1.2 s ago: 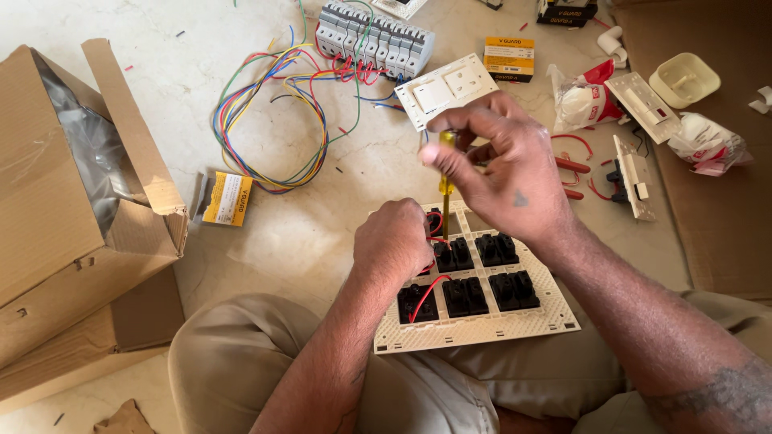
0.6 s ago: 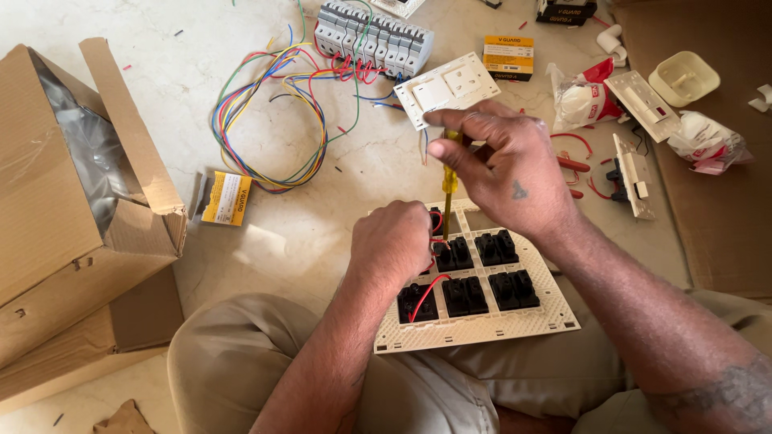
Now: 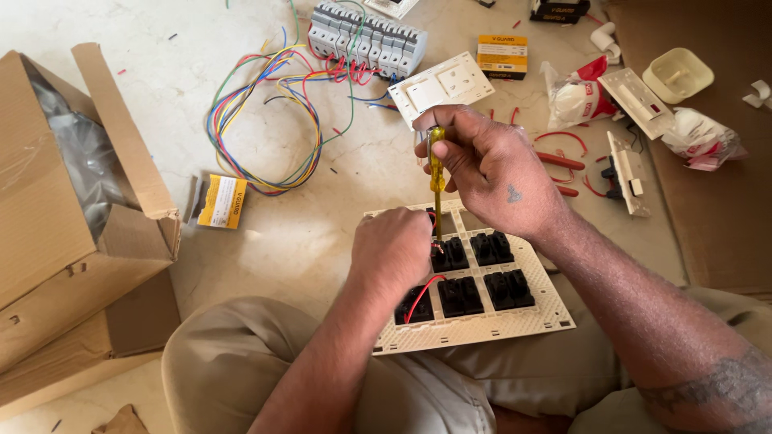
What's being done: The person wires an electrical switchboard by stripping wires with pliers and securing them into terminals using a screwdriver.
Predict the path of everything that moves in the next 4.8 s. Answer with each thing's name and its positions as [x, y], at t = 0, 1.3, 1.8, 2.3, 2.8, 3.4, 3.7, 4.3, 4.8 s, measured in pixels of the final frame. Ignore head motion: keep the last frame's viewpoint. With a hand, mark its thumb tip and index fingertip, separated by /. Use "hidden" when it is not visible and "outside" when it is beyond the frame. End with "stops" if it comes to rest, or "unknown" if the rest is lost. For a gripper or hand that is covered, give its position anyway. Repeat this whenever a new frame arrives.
right hand: [437, 144]/[422, 129] [438, 148]/[426, 127] [417, 156]/[425, 122] [419, 169]/[405, 134] [412, 166]/[410, 112] [417, 168]/[427, 127] [419, 172]/[409, 122] [416, 171]/[423, 127] [407, 181]/[410, 128]

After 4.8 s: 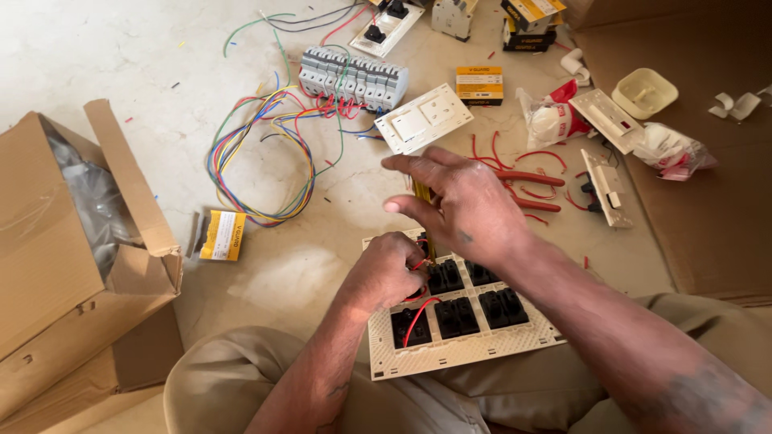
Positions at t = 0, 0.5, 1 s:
right hand: [396, 209]/[395, 161] [397, 196]/[389, 150] [410, 198]/[403, 161]

